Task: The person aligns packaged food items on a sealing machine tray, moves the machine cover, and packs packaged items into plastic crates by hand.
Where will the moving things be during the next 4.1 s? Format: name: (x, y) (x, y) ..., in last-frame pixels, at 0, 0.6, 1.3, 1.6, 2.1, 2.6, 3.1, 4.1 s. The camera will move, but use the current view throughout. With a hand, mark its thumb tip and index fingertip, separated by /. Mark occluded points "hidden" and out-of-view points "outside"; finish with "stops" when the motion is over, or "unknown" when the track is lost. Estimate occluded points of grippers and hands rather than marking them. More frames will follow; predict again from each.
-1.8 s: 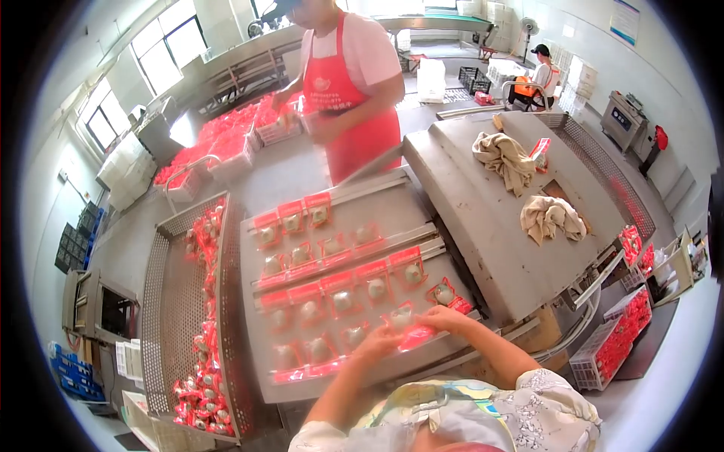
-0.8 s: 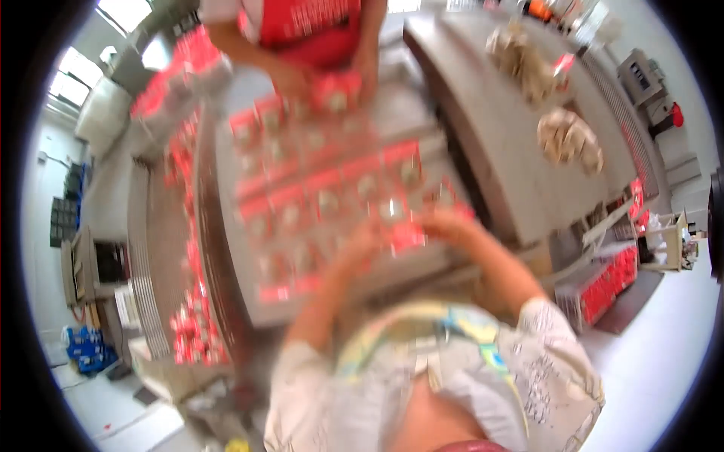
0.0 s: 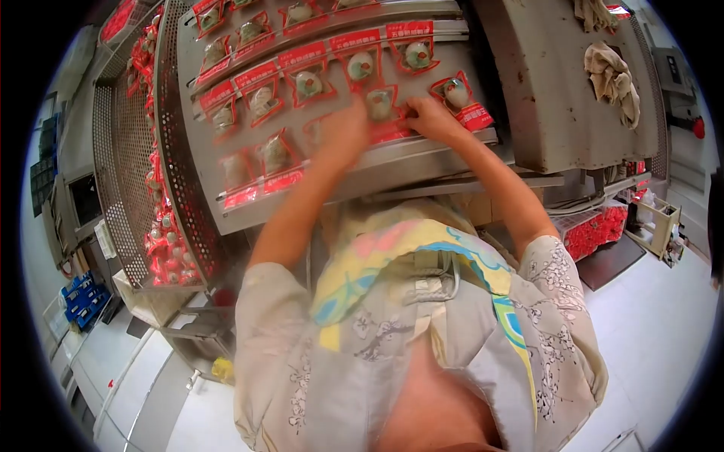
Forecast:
red and clear egg packet: (458, 97) (458, 97) (457, 101) (460, 99) (447, 96) (440, 94) (436, 101) (449, 115)
left hand: (369, 136)/(355, 101) (361, 137)/(345, 106) (440, 126)/(432, 115) (461, 107)/(457, 110) (435, 120)/(422, 106) (433, 126)/(418, 103) (425, 121)/(415, 94) (452, 146)/(466, 141)
right hand: (400, 127)/(406, 116) (407, 130)/(412, 123) (471, 106)/(476, 106) (469, 108)/(476, 122) (462, 108)/(466, 106) (460, 118)/(458, 110) (457, 122)/(456, 113) (708, 201)/(700, 191)

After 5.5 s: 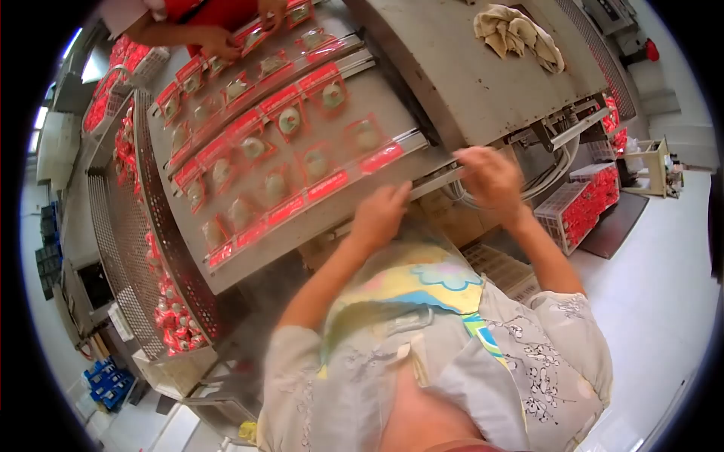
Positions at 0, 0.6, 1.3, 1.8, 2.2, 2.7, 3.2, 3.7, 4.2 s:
left hand: (401, 211)/(409, 186) (353, 273)/(350, 260) (414, 250)/(408, 237) (418, 241)/(414, 227) (413, 245)/(405, 230) (404, 250)/(397, 247) (401, 252)/(395, 247) (398, 253)/(391, 243) (375, 212)/(353, 192)
right hand: (464, 170)/(461, 153) (375, 206)/(379, 197) unknown

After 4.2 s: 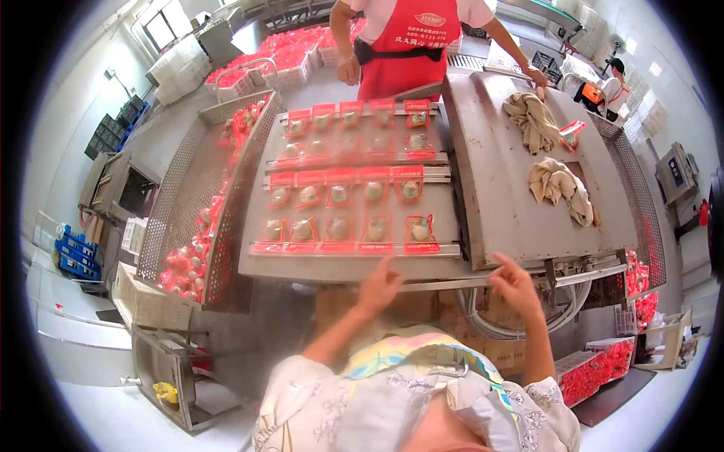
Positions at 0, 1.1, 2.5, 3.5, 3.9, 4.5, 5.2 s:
steel sealing machine cover: (535, 169) (533, 153) (447, 191) (513, 173) stops
bunch of sealed red egg packets: hidden hidden (603, 229) (603, 229) (603, 229) (607, 231) (619, 226)
left hand: (401, 277)/(394, 257) (583, 296)/(585, 274) (475, 287)/(455, 298) (584, 268)/(582, 252) (600, 241)/(592, 223) (607, 228)/(600, 211) (618, 204)/(619, 210)
right hand: (496, 275)/(496, 254) (628, 259)/(632, 262) (528, 295)/(531, 290) (596, 299)/(599, 279) (630, 281)/(636, 266) (620, 230)/(621, 219) (634, 214)/(621, 218)

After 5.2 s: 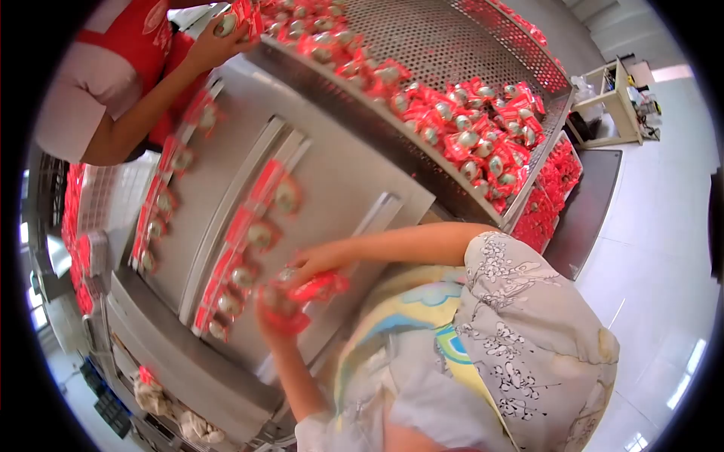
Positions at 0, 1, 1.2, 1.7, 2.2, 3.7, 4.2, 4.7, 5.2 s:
bunch of sealed red egg packets: (299, 294) (464, 101) (452, 96) hidden hidden hidden hidden hidden hidden
bunch of sealed red egg packets: (223, 311) (223, 311) (223, 311) (223, 311) (221, 309) (272, 234) (395, 71) (389, 74) (372, 78)
bunch of sealed red egg packets: (257, 232) (257, 232) (257, 232) (257, 232) (259, 230) (439, 104) (450, 94) (442, 125) hidden
left hand: (251, 298)/(269, 281) (461, 98)/(454, 72) (433, 87)/(415, 65) (408, 176)/(384, 151) (230, 307)/(203, 328) (309, 231)/(287, 216) (432, 75)/(411, 60) (435, 94)/(425, 60) (392, 126)/(384, 109)
right hand: (290, 286)/(289, 278) (485, 120)/(492, 101) (489, 115)/(491, 93) (401, 80)/(402, 76) (274, 230)/(261, 202) (444, 120)/(454, 109) (459, 98)/(470, 89) (463, 125)/(458, 115) (382, 106)/(393, 98)

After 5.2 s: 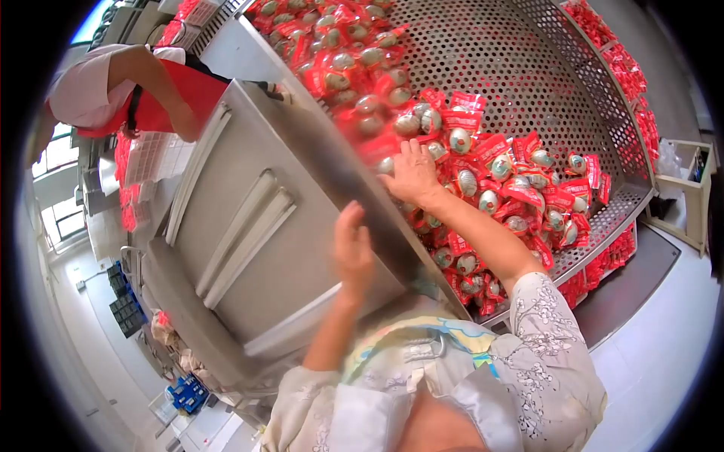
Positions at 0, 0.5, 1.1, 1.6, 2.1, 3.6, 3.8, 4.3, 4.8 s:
left hand: (361, 228)/(357, 207) (380, 268)/(370, 249) (352, 317)/(339, 302) (287, 351)/(267, 337) (241, 344)/(231, 336) (329, 378)/(321, 355) (342, 386)/(337, 365) (372, 423)/(384, 416) (378, 445)/(391, 446)
right hand: (381, 176)/(401, 162) (378, 169)/(376, 140) (379, 149)/(369, 123) (341, 208)/(348, 189) (181, 331)/(176, 304) (365, 374)/(375, 363) (387, 394)/(393, 385) (382, 436)/(386, 431) (372, 445)/(374, 441)

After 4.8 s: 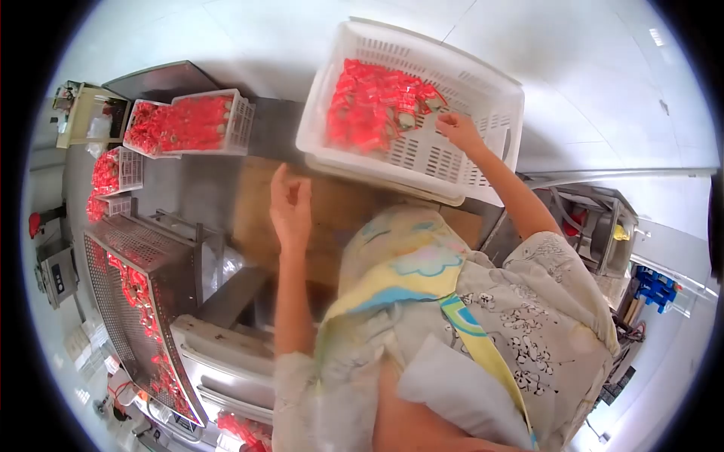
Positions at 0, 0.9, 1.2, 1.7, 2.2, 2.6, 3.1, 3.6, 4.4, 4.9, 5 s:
bunch of unsealed red egg packets: (371, 124) (371, 124) (374, 113) (376, 120) (382, 118) (381, 86) (239, 154) (223, 388) (248, 411) (256, 410) (260, 405)
bunch of unsealed red egg packets: (419, 104) (419, 104) (407, 97) (411, 123) (412, 125) (420, 127) (352, 95) (208, 339) (230, 405) (214, 390) (219, 393)
left hand: (306, 185)/(285, 166) (367, 138)/(362, 127) (387, 124)/(372, 111) (385, 129)/(380, 117) (392, 125)/(393, 116) (373, 85)/(372, 77) (231, 166)/(218, 159) (226, 394)/(222, 397) (246, 410)/(249, 421) (260, 408)/(272, 420) (265, 404)/(275, 414)
right hand: (436, 122)/(436, 121) (427, 104)/(429, 99) (401, 104)/(414, 82) (413, 120)/(416, 114) (410, 116)/(403, 89) (417, 115)/(407, 103) (348, 83)/(335, 72) (200, 339)/(190, 344) (231, 413)/(225, 420) (200, 397)/(211, 391) (206, 402)/(216, 395)

